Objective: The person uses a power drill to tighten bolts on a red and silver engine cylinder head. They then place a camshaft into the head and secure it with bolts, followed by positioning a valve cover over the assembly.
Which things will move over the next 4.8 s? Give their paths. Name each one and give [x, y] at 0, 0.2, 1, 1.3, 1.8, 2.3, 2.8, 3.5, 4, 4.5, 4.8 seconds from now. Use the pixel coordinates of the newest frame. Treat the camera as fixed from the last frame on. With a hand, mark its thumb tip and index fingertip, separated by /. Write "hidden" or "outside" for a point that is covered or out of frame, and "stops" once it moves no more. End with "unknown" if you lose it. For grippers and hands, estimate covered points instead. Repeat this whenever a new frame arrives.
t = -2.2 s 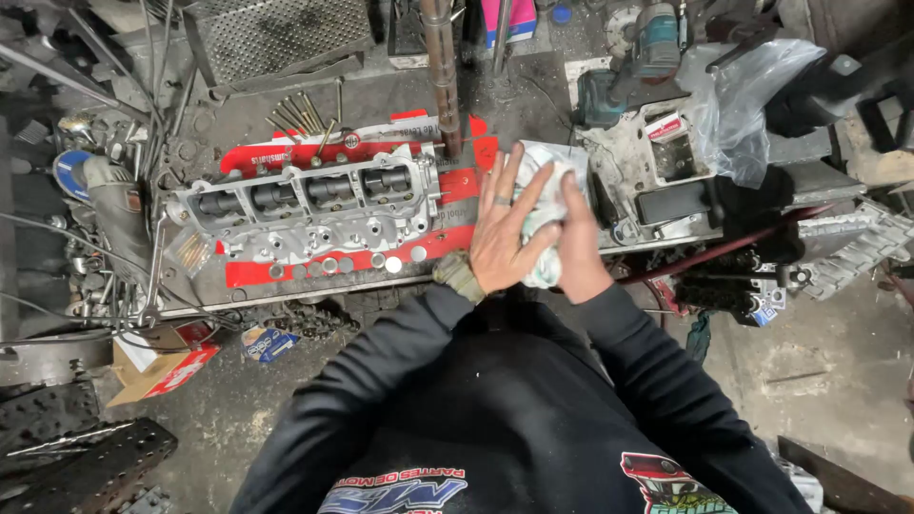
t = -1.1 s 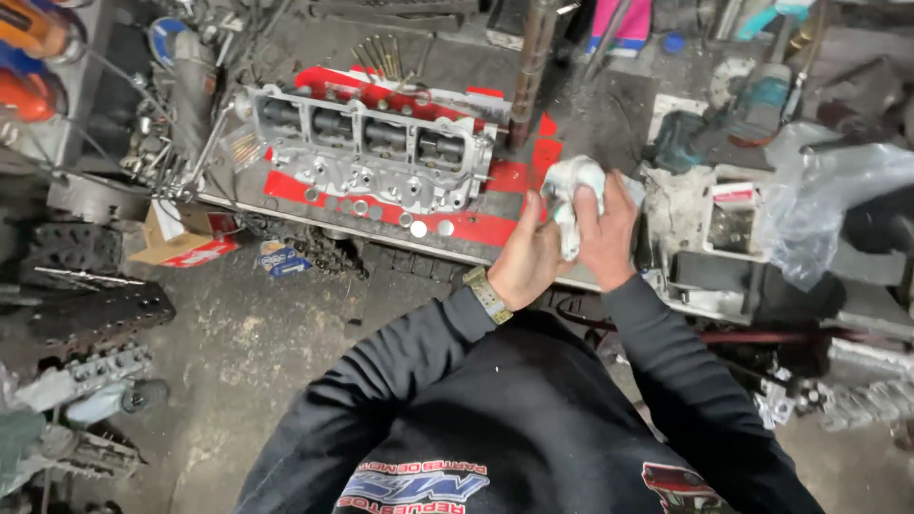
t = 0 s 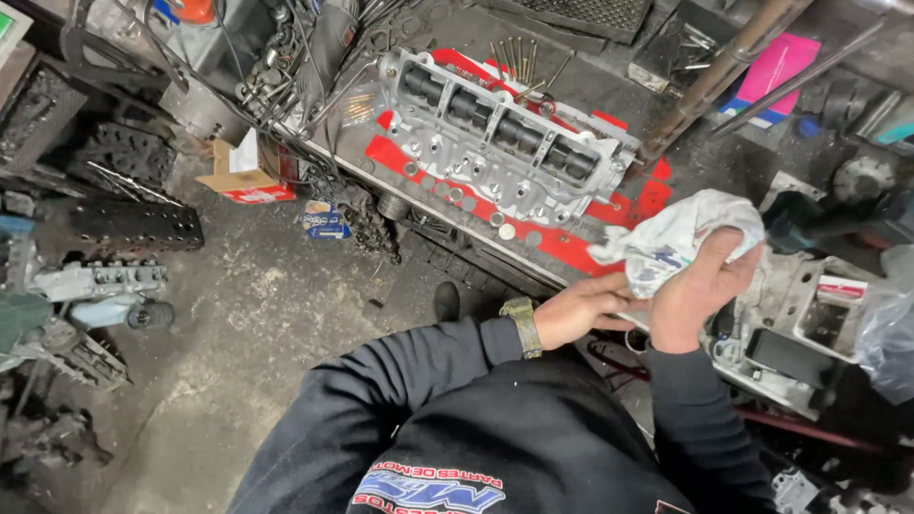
white rag with green print: [677, 240] [618, 271] [644, 285] stops
teal cordless impact drill: [843, 217] [843, 217] [843, 217] [843, 217] [906, 267] [727, 196] [529, 61] [478, 50] [479, 46] [477, 54] [479, 53]
left hand: [619, 307]/[645, 289] [600, 253]/[626, 261] outside [694, 300]/[758, 248] [570, 244]/[581, 226] [633, 77]/[652, 92] [408, 50]/[425, 54] [399, 66]/[408, 19] outside [393, 3]/outside [396, 2]/outside
right hand: [733, 235]/[719, 232] [606, 256]/[614, 244] [706, 273]/[723, 277] [830, 263]/[865, 275] outside [713, 199]/[714, 185] [463, 41]/[480, 45] [416, 49]/[427, 46] outside outside/[408, 34] outside/[415, 21]

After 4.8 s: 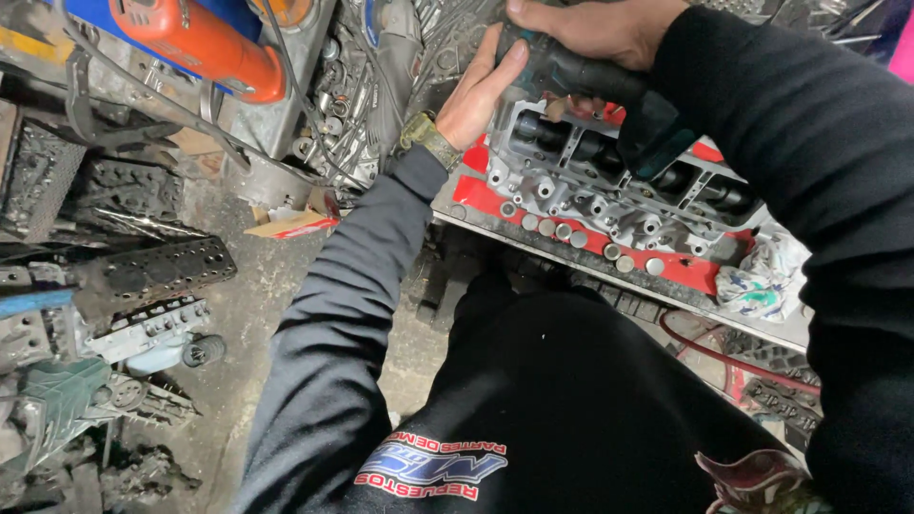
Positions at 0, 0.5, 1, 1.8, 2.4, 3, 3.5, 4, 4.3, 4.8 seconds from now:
teal cordless impact drill: [586, 77] [587, 73] [643, 24] [652, 26] [653, 26] [682, 81] [668, 116] [647, 122] [646, 118] [654, 117]
left hand: [515, 51]/[505, 22] [523, 56]/[521, 25] [566, 13]/outside [586, 15]/outside [584, 11]/outside [613, 61]/[626, 36] [611, 107]/[597, 88] [598, 90]/[603, 80] [596, 92]/[600, 92] [598, 120]/[588, 91]
right hand: [520, 14]/[535, 66] [514, 4]/[539, 64] [578, 56]/outside [633, 47]/[660, 13] [637, 50]/[662, 8] [637, 106]/[694, 60] [629, 141]/[670, 103] [629, 135]/[652, 105] [622, 139]/[648, 106] [620, 136]/[652, 94]

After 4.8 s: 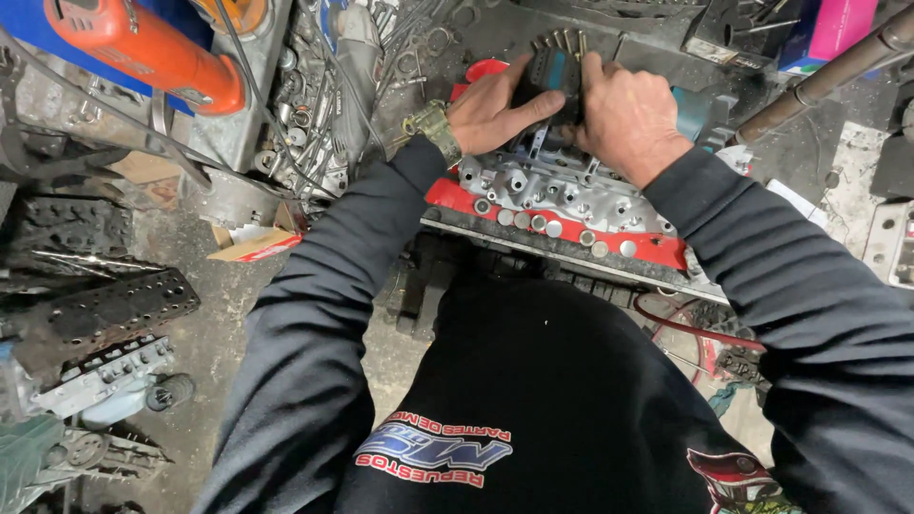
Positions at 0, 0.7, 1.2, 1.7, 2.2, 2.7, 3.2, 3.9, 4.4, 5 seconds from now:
teal cordless impact drill: [607, 97] [673, 41] [670, 62] [672, 56] [672, 52] [703, 33] [663, 125] [664, 130] [678, 118] [703, 73]
left hand: [554, 103]/[542, 76] [611, 25]/[616, 9] [607, 59]/[613, 26] [610, 45]/[615, 28] [607, 43]/[610, 30] [631, 26]/outside [626, 95]/[630, 71] [622, 97]/[625, 98] [632, 77]/[638, 79] [664, 23]/[667, 33]
right hand: [578, 119]/[603, 75] [634, 70]/[681, 16] [652, 76]/[673, 36] [648, 75]/[680, 33] [648, 79]/[679, 34] [635, 83]/[700, 21] [633, 146]/[673, 107] [648, 132]/[668, 102] [625, 153]/[679, 85] [661, 92]/[716, 25]

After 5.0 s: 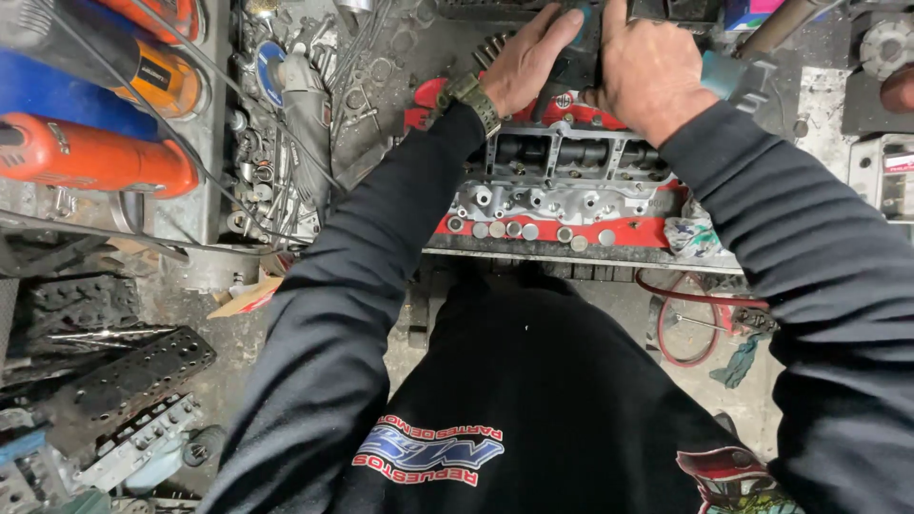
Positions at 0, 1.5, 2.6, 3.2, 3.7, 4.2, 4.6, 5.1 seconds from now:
teal cordless impact drill: [628, 60] [659, 40] [685, 134] [712, 126] [749, 140] [745, 143] [750, 139] [793, 143]
left hand: [570, 23]/[583, 28] outside [634, 93]/[622, 112] [664, 84]/[636, 114] [709, 91]/[691, 116] [705, 93]/[685, 118] [708, 91]/[684, 119] [761, 84]/[733, 117]
right hand: [596, 83]/[632, 8] [628, 64]/outside [664, 137]/[679, 70] [664, 140]/[703, 44] [713, 147]/[757, 65] [724, 140]/[758, 72] [705, 143]/[757, 59] [734, 154]/[806, 62]

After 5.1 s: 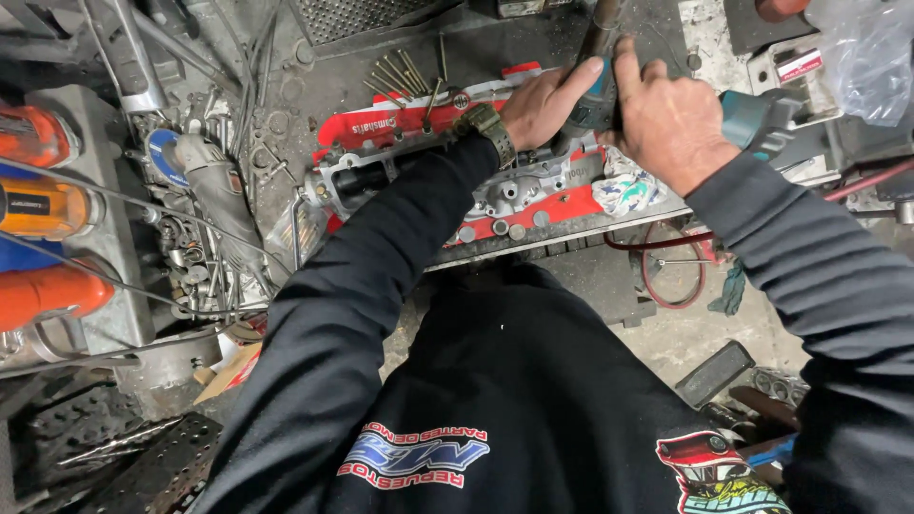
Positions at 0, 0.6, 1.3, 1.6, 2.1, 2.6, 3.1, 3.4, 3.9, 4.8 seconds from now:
teal cordless impact drill: [651, 106] [650, 116] [694, 61] [640, 53] [629, 50] [627, 44] [616, 19] [607, 31] [637, 53] [568, 70]
left hand: [592, 66]/[594, 95] [592, 72]/[599, 80] [615, 19]/[629, 47] [588, 9]/[604, 10] [573, 5]/[594, 36] [572, 2]/[587, 30] outside/[559, 17] outside/[557, 32] [583, 13]/[594, 52] [506, 45]/[514, 61]
right hand: [610, 128]/[634, 29] [637, 106]/[644, 41] [643, 91]/outside [622, 57]/outside [614, 37]/outside [614, 38]/outside [596, 42]/outside [587, 45]/outside [623, 50]/outside [540, 76]/outside

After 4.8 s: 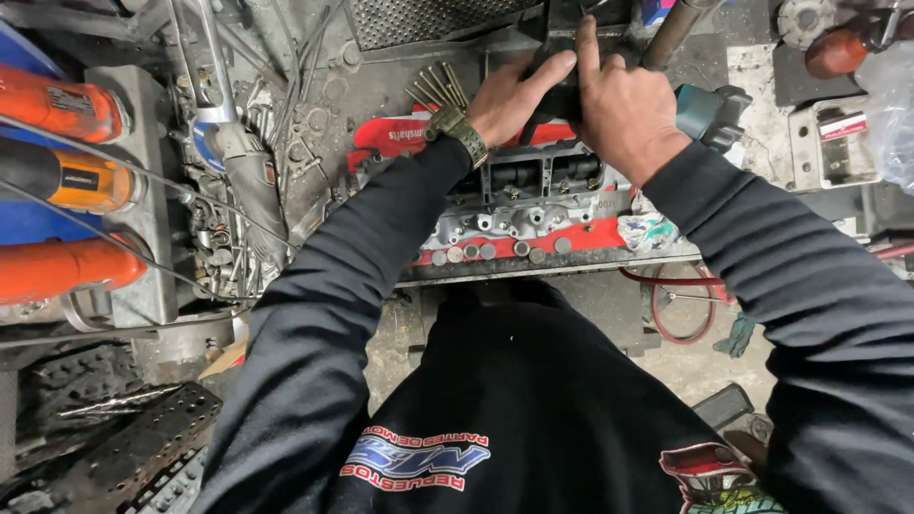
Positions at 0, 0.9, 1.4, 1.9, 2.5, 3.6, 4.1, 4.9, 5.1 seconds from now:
teal cordless impact drill: [617, 94] [602, 81] [608, 81] [574, 92] [571, 86] [570, 80] [570, 78] [572, 74] [583, 66]
left hand: [562, 63]/[563, 78] [542, 60]/[555, 71] [547, 56]/[556, 82] [516, 68]/[527, 89] [514, 57]/[529, 62] [506, 51]/[531, 76] [507, 50]/[524, 97] [491, 33]/[509, 26] [446, 24]/[464, 27]
right hand: [586, 96]/[596, 12] [581, 82]/[572, 7] [581, 105]/outside [552, 94]/[542, 12] [559, 82]/[547, 6] [553, 77]/outside [554, 78]/[537, 2] [544, 105]/[540, 1] [545, 106]/[559, 5]

